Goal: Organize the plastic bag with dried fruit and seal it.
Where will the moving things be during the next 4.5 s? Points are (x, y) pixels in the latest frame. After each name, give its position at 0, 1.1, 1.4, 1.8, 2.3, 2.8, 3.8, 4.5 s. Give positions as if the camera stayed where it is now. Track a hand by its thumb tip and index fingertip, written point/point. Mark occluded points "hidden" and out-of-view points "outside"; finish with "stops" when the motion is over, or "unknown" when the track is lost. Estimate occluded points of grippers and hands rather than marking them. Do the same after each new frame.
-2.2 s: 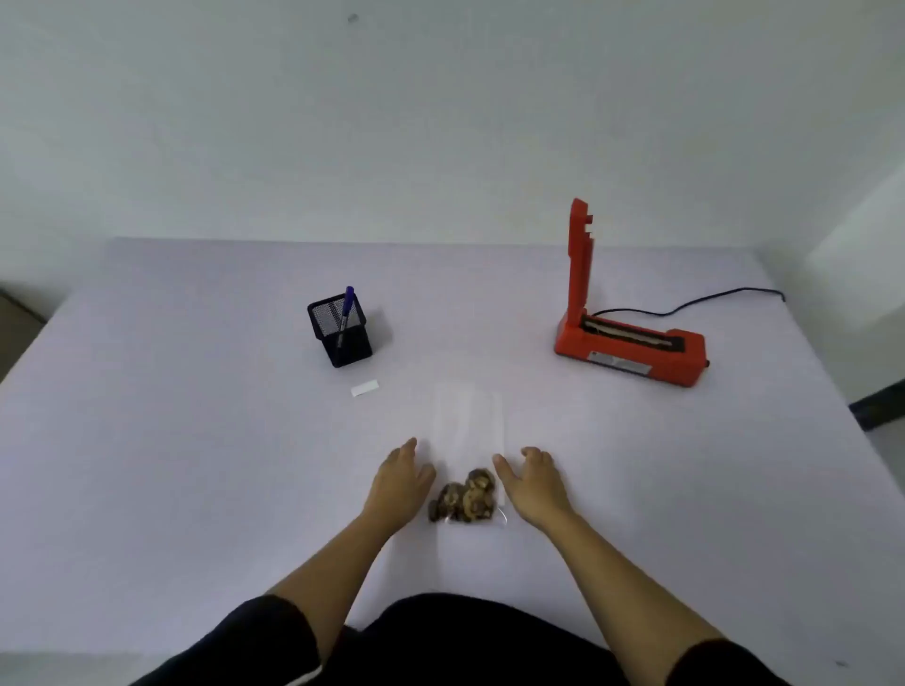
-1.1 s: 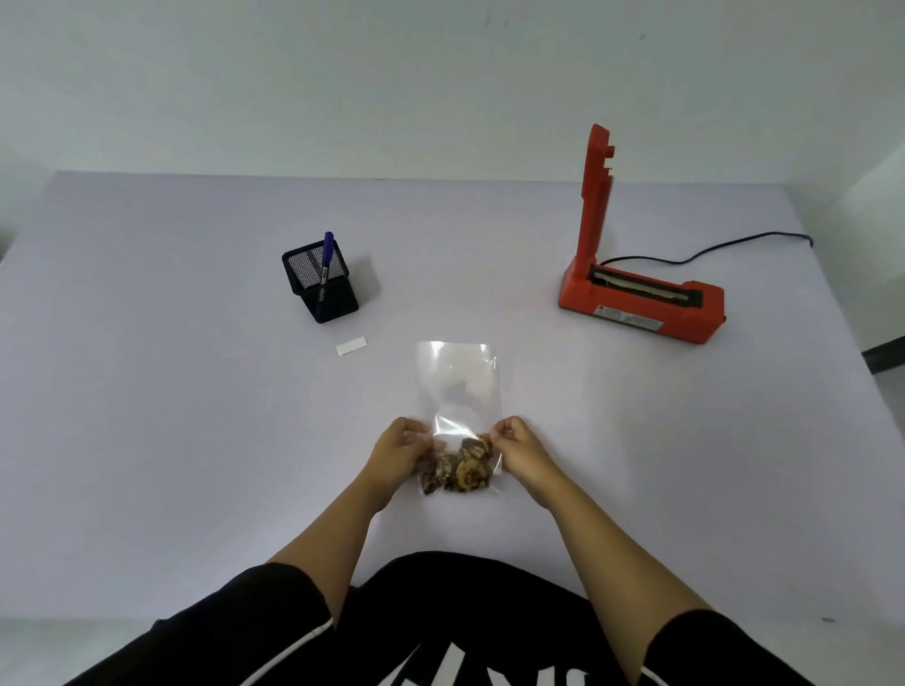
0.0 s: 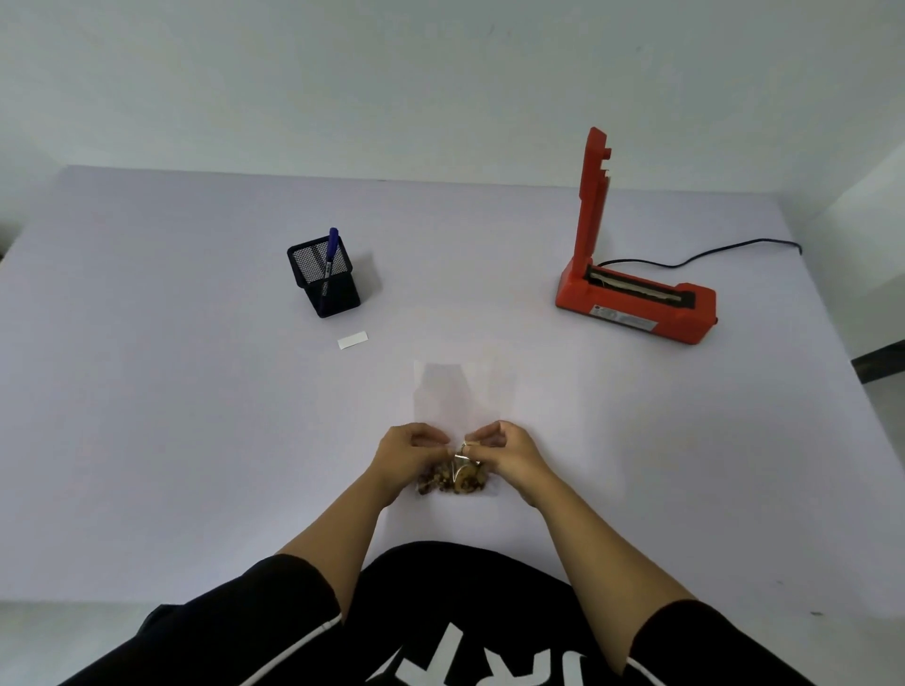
left hand: (452, 454)/(446, 443) (437, 472)/(437, 461) (451, 475)/(442, 456) (448, 470)/(437, 466) (449, 448)/(451, 442) (431, 443)/(448, 444) (435, 468)/(453, 456) (430, 457)/(450, 432)
right hand: (461, 450)/(475, 438) (474, 451)/(473, 440) (465, 453)/(465, 442) (462, 454)/(463, 444) (467, 441)/(484, 418) (473, 432)/(467, 425) (478, 455)/(468, 445) (469, 453)/(457, 430)

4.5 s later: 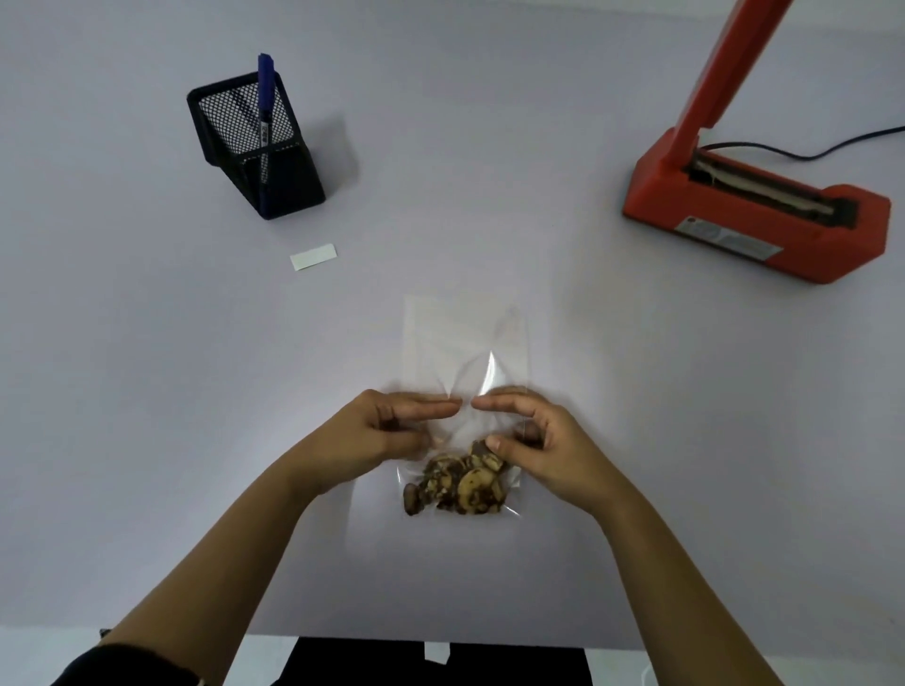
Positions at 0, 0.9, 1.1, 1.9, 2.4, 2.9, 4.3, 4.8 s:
clear plastic bag of dried fruit: (462, 417) (460, 392) (464, 387) (464, 396) (461, 394) stops
left hand: (428, 441)/(459, 406) (425, 387)/(451, 369) (429, 382)/(454, 362) (440, 371)/(453, 349) (436, 369)/(430, 344) (442, 373)/(431, 309) (451, 408)/(452, 287) (446, 407)/(453, 346)
right hand: (486, 438)/(469, 406) (490, 391)/(472, 368) (493, 376)/(475, 357) (493, 374)/(482, 344) (494, 376)/(478, 350) (491, 372)/(484, 289) (469, 390)/(484, 283) (472, 389)/(475, 340)

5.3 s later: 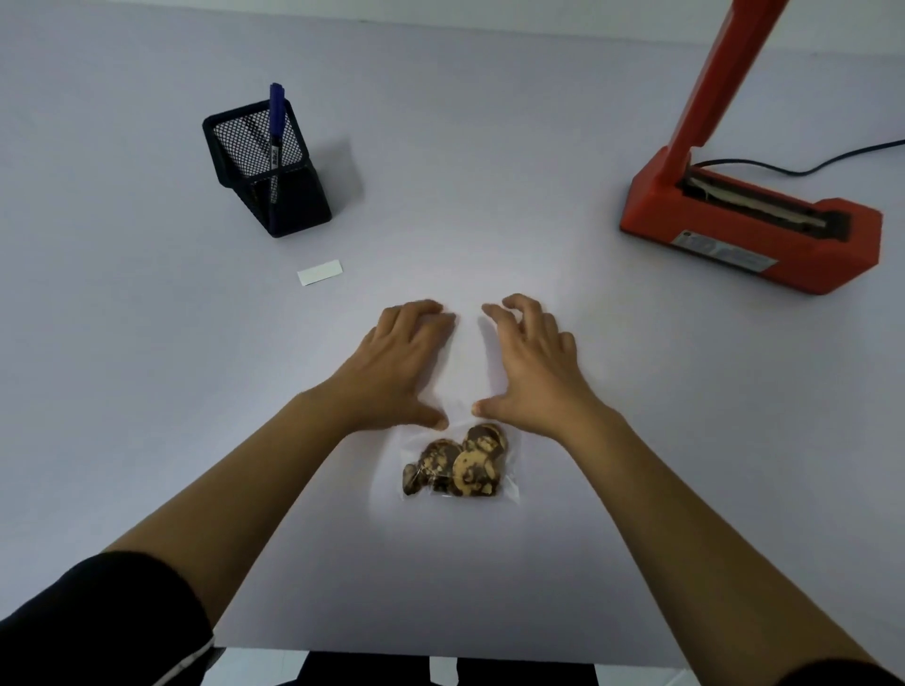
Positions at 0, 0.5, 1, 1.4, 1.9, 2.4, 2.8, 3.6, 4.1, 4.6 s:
clear plastic bag of dried fruit: (461, 402) (461, 401) (475, 419) (475, 419) (475, 419) (475, 419) (475, 419) (559, 368) (687, 366) (692, 357)
red heat sealer: (740, 223) (740, 223) (740, 223) (740, 223) (752, 248) (739, 291) stops
left hand: (453, 422)/(450, 314) (453, 417)/(452, 305) (459, 344)/(466, 277) (643, 243)/(621, 171) (695, 255)/(685, 185) (621, 278)/(615, 196) (467, 365)/(398, 324) (541, 314)/(549, 332) (677, 310)/(677, 333) (683, 293)/(679, 320)
right hand: (472, 401)/(486, 306) (469, 400)/(483, 300) (536, 311)/(560, 258) (841, 248)/outside (817, 319)/(894, 287) (816, 376)/(886, 347) (529, 362)/(558, 333) (637, 349)/(622, 344) (798, 363)/(785, 358) (803, 347)/(793, 345)

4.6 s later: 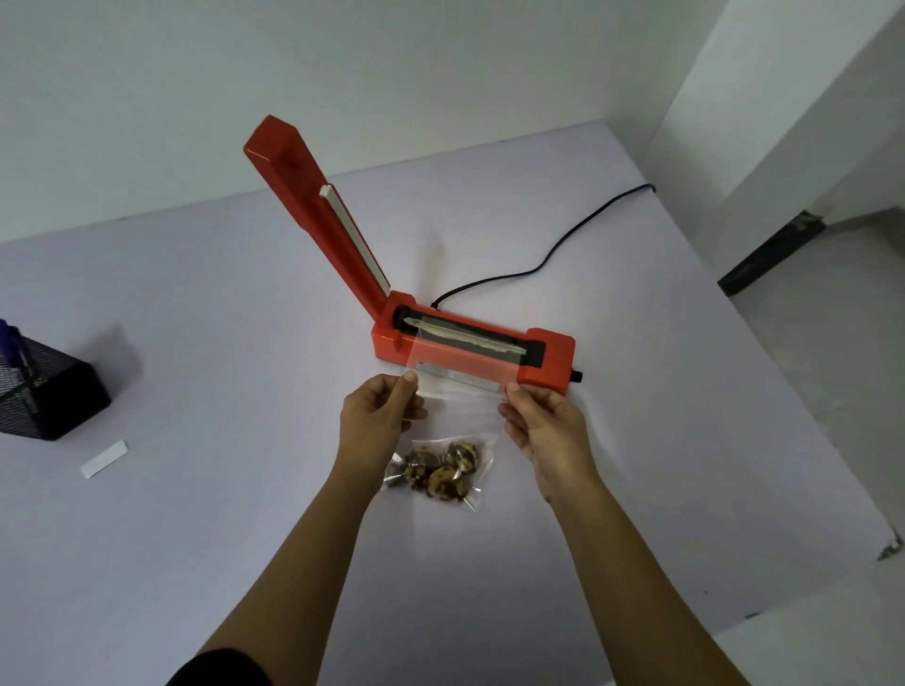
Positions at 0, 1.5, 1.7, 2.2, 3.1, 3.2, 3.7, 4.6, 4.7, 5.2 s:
left hand: (408, 374)/(419, 395) (411, 378)/(420, 392) (407, 377)/(416, 391) (413, 378)/(421, 394) (414, 377)/(422, 393) (417, 378)/(424, 393) (440, 395)/(442, 416) (437, 397)/(434, 423) stops
right hand: (510, 385)/(512, 383) (300, 187)/(258, 116) (300, 195)/(251, 109) (444, 215)/(436, 200) (535, 340)/(537, 297) stops

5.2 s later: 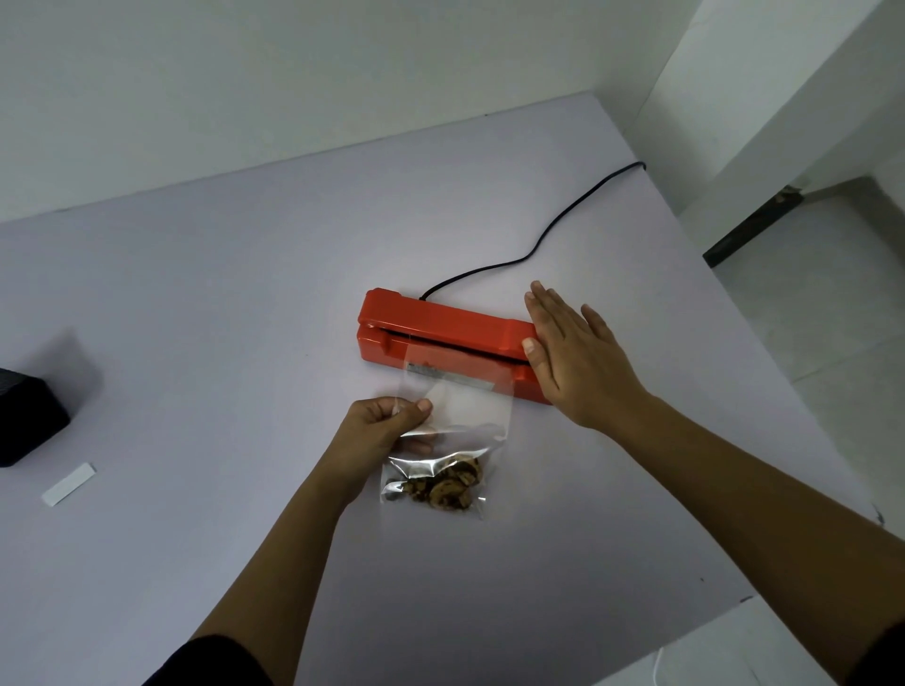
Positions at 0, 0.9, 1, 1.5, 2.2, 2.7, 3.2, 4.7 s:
clear plastic bag of dried fruit: (450, 429) (450, 428) (450, 428) (450, 432) (466, 399) (469, 389) (469, 387) (457, 385)
left hand: (430, 404)/(431, 431) (429, 405)/(426, 435) (430, 405)/(432, 433) (431, 404)/(432, 428) (419, 344)/(424, 353) (420, 351)/(417, 348) (425, 348)/(420, 351) (404, 343)/(407, 347)
right hand: (532, 340)/(533, 292) (504, 316)/(507, 229) (463, 281)/(483, 176) (477, 237)/(468, 170) (525, 396)/(547, 313) (524, 393)/(552, 307) stops

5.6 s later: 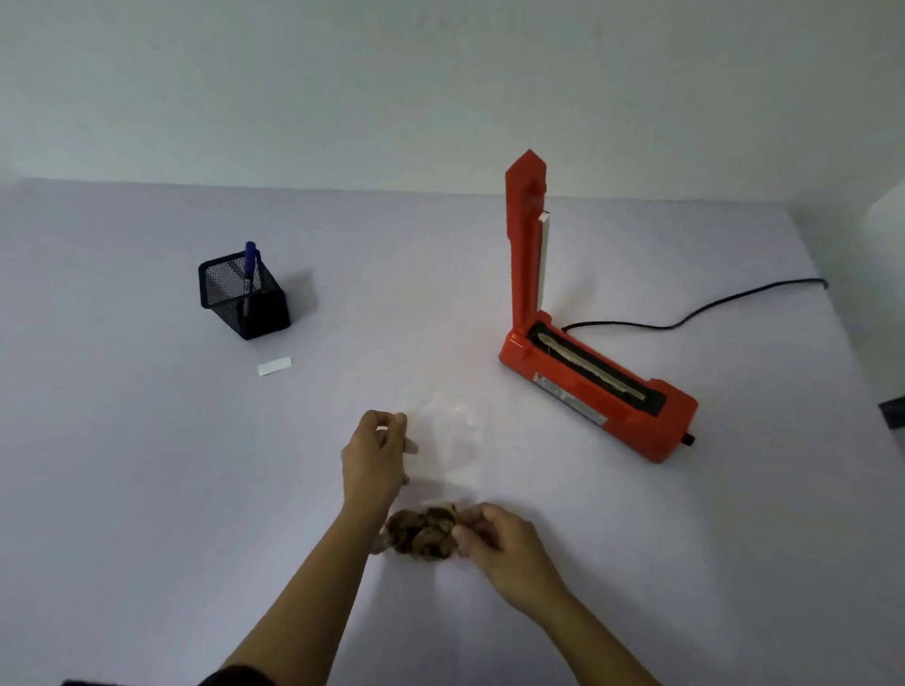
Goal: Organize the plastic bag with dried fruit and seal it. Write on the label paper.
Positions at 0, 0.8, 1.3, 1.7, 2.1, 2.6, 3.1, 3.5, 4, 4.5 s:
clear plastic bag of dried fruit: (431, 485) (436, 480) (405, 493) stops
blue marker pen: (249, 279) (249, 279) (249, 279) (249, 279) (244, 274) (190, 183) (183, 146) (185, 166) (212, 217) (283, 326)
small blue marker cap: hidden hidden hidden hidden hidden (173, 229) (153, 204) (160, 241) (166, 398) (153, 418)
left hand: (396, 411)/(402, 423) (407, 416)/(382, 409) (334, 379)/(324, 375) (177, 308)/(184, 312) (193, 290)/(207, 312) (166, 256)/(174, 242) (144, 218)/(168, 230) (149, 255)/(166, 283) (154, 405)/(171, 403) (152, 418)/(143, 399)
right hand: (454, 530)/(456, 531) (452, 524)/(466, 529) (441, 450)/(445, 457) (284, 302)/(290, 306) (236, 250)/(255, 242) (203, 139)/(213, 143) (158, 90)/(165, 145) (189, 137)/(173, 195) (199, 175)/(179, 231) (240, 313)/(251, 335)

